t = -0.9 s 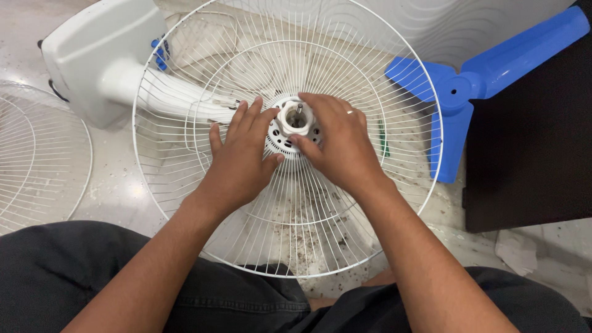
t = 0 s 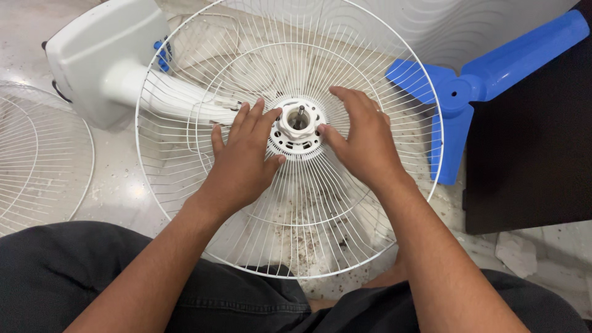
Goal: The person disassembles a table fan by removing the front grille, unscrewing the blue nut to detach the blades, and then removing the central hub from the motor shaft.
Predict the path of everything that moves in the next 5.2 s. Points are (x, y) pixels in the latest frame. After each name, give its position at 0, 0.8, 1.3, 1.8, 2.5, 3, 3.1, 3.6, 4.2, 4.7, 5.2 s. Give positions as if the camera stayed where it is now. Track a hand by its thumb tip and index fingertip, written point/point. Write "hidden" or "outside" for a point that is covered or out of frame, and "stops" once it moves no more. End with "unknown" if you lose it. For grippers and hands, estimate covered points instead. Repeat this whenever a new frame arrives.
right hand: (319, 130)/(333, 89) (308, 139)/(328, 92) (304, 141)/(317, 93) (311, 135)/(323, 93) (301, 141)/(317, 96) (313, 144)/(327, 105) (311, 143)/(321, 106) (313, 142)/(318, 98) (294, 155)/(315, 101) (304, 148)/(318, 98) (305, 140)/(318, 96)

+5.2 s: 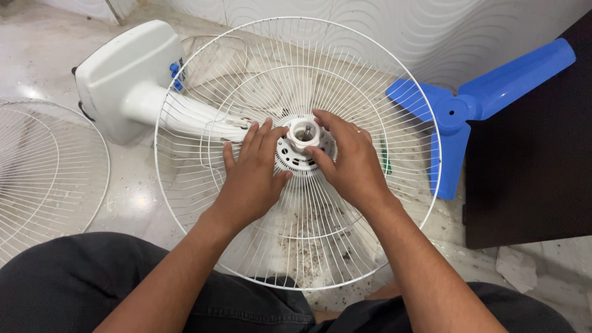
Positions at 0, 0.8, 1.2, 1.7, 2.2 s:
white plastic ring nut: (303, 134) (397, 84) (502, 90) (457, 143) (423, 166)
left hand: (290, 175)/(284, 131) (363, 121)/(369, 78) (478, 122)/(501, 79) (463, 127)/(472, 120) (450, 133)/(452, 129)
right hand: (306, 153)/(317, 112) (399, 115)/(434, 60) (503, 109)/(532, 72) (451, 155)/(468, 143) (436, 169)/(437, 168)

